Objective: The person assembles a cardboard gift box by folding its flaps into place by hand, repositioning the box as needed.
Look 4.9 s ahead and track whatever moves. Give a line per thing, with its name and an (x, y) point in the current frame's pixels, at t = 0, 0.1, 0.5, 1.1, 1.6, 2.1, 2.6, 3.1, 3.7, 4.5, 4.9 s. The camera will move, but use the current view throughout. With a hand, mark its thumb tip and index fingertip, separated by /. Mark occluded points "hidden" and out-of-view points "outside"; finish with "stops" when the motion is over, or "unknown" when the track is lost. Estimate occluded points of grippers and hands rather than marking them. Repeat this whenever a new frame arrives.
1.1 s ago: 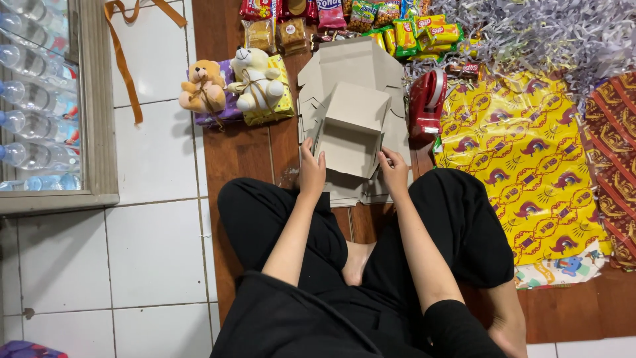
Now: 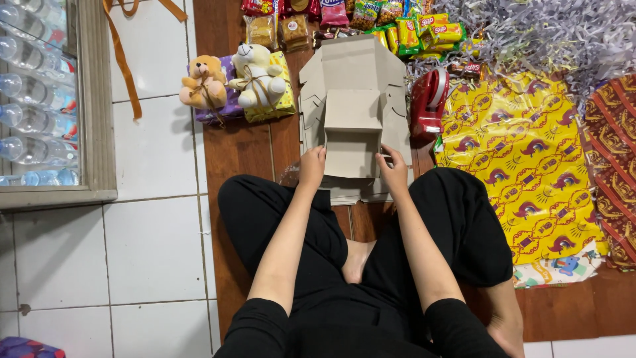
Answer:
brown cardboard gift box: (352, 137) (352, 136) (351, 132) (350, 133) (354, 126) (357, 123) (354, 125) (356, 125) (357, 128) stops
left hand: (324, 148)/(323, 147) (324, 149)/(323, 147) (332, 158)/(317, 150) (336, 187)/(321, 172) (340, 188)/(323, 163) (339, 187)/(328, 163) (321, 158)/(320, 143) (333, 157)/(330, 140) (328, 160)/(328, 147) (333, 157)/(329, 151) (332, 160)/(329, 145)
right hand: (378, 153)/(383, 145) (378, 152)/(383, 144) (379, 152)/(389, 141) (381, 157)/(389, 152) (379, 161)/(387, 154) (377, 167)/(389, 156) (392, 151)/(396, 143) (383, 149)/(386, 140) (386, 148)/(389, 141) (388, 147)/(388, 145) (393, 147)/(392, 145)

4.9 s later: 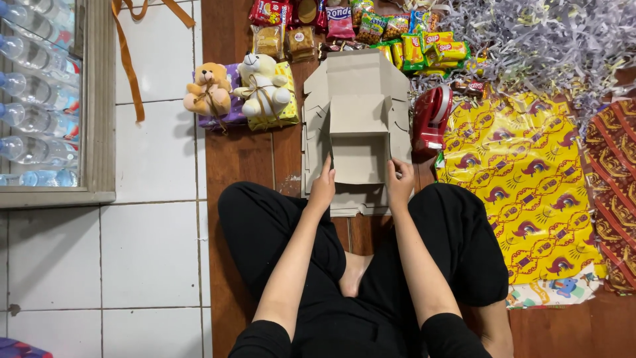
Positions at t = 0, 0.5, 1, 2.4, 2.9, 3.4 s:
brown cardboard gift box: (359, 141) (359, 141) (359, 141) (350, 163) (350, 162) (353, 157)
left hand: (332, 171)/(329, 156) (333, 171)/(331, 157) (329, 171)/(330, 159) (322, 181)/(318, 169) (324, 182)/(318, 172) (324, 176)/(320, 166)
right hand: (392, 160)/(392, 158) (390, 161)/(391, 160) (392, 165)/(394, 170) (381, 169)/(384, 164) (381, 168)/(384, 164) (384, 164)/(389, 160)

